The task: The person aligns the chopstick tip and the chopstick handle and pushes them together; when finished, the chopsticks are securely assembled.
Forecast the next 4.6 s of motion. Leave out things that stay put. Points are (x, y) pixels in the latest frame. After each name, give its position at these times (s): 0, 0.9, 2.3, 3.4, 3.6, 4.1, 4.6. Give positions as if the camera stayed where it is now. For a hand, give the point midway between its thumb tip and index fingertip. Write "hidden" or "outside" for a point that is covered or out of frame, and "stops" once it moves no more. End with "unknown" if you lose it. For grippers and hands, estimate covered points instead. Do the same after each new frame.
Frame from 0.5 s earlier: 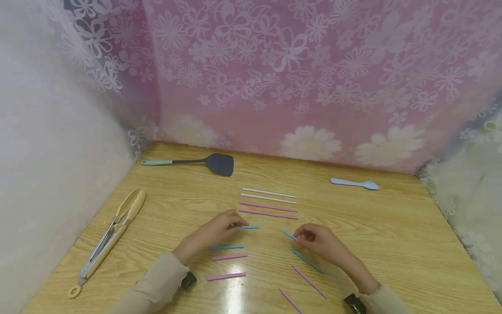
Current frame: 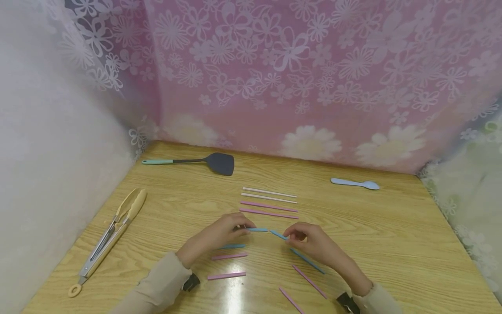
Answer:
blue chopstick handle: (253, 229) (253, 229) (254, 227) (251, 217) stops
blue chopstick tip: (286, 239) (285, 233) (283, 230) (281, 222) stops
left hand: (257, 231) (259, 230) (260, 228) (250, 218) stops
right hand: (290, 239) (287, 235) (286, 233) (294, 224) stops

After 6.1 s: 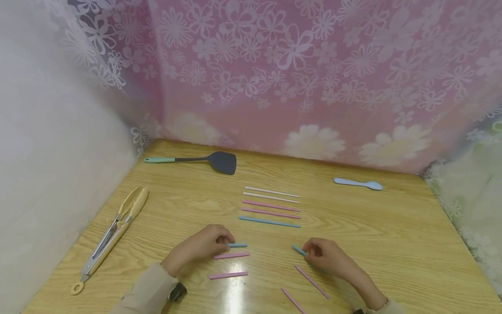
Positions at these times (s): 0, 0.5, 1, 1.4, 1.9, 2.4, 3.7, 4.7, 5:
blue chopstick handle: (232, 245) (249, 239) (255, 238) (256, 237) (255, 235) (256, 232) (256, 234) (252, 225) (252, 226)
blue chopstick tip: (308, 256) (293, 248) (287, 248) (287, 245) (287, 241) (288, 238) (285, 238) (284, 229) (284, 231)
left hand: (238, 245) (251, 239) (258, 240) (259, 239) (257, 236) (260, 233) (262, 234) (251, 224) (251, 225)
right hand: (307, 255) (295, 247) (289, 248) (288, 245) (288, 242) (287, 240) (286, 242) (294, 232) (293, 232)

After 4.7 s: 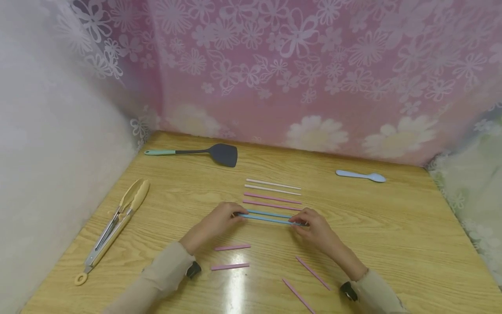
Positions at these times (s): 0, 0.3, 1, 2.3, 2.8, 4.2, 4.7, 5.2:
pink chopstick handle: (233, 248) (233, 248) (233, 248) (234, 248) (237, 249) (258, 236) (256, 235) (257, 231)
pink chopstick tip: (313, 273) (313, 273) (313, 273) (310, 270) (310, 270) (290, 243) (288, 241) (287, 235)
left hand: (253, 217) (252, 218) (252, 218) (243, 248) (243, 248) (264, 237) (263, 236) (263, 232)
right hand: (296, 225) (295, 225) (295, 226) (308, 265) (310, 269) (290, 241) (289, 238) (289, 235)

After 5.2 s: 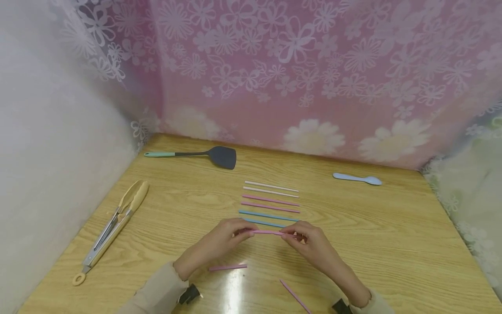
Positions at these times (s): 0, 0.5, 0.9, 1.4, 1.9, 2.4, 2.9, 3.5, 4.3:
left hand: (261, 233) (263, 229) (263, 227) (265, 226) (260, 223) (252, 227) (251, 228) (250, 229) (244, 248)
right hand: (286, 235) (286, 235) (284, 232) (288, 230) (295, 231) (294, 236) (292, 237) (292, 237) (295, 256)

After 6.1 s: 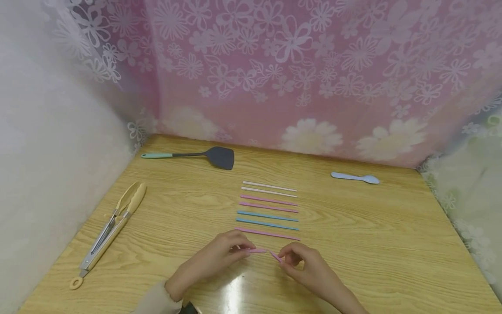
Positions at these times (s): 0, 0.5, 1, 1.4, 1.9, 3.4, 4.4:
pink chopstick handle: (250, 251) (252, 249) (252, 248) (252, 247) (253, 247) (252, 241) (250, 240)
pink chopstick tip: (283, 263) (284, 259) (284, 254) (285, 252) (284, 251) (283, 244) (282, 244)
left hand: (258, 251) (259, 250) (259, 250) (260, 248) (261, 248) (258, 241) (247, 238)
right hand: (283, 261) (284, 258) (286, 255) (286, 253) (284, 252) (289, 246) (290, 246)

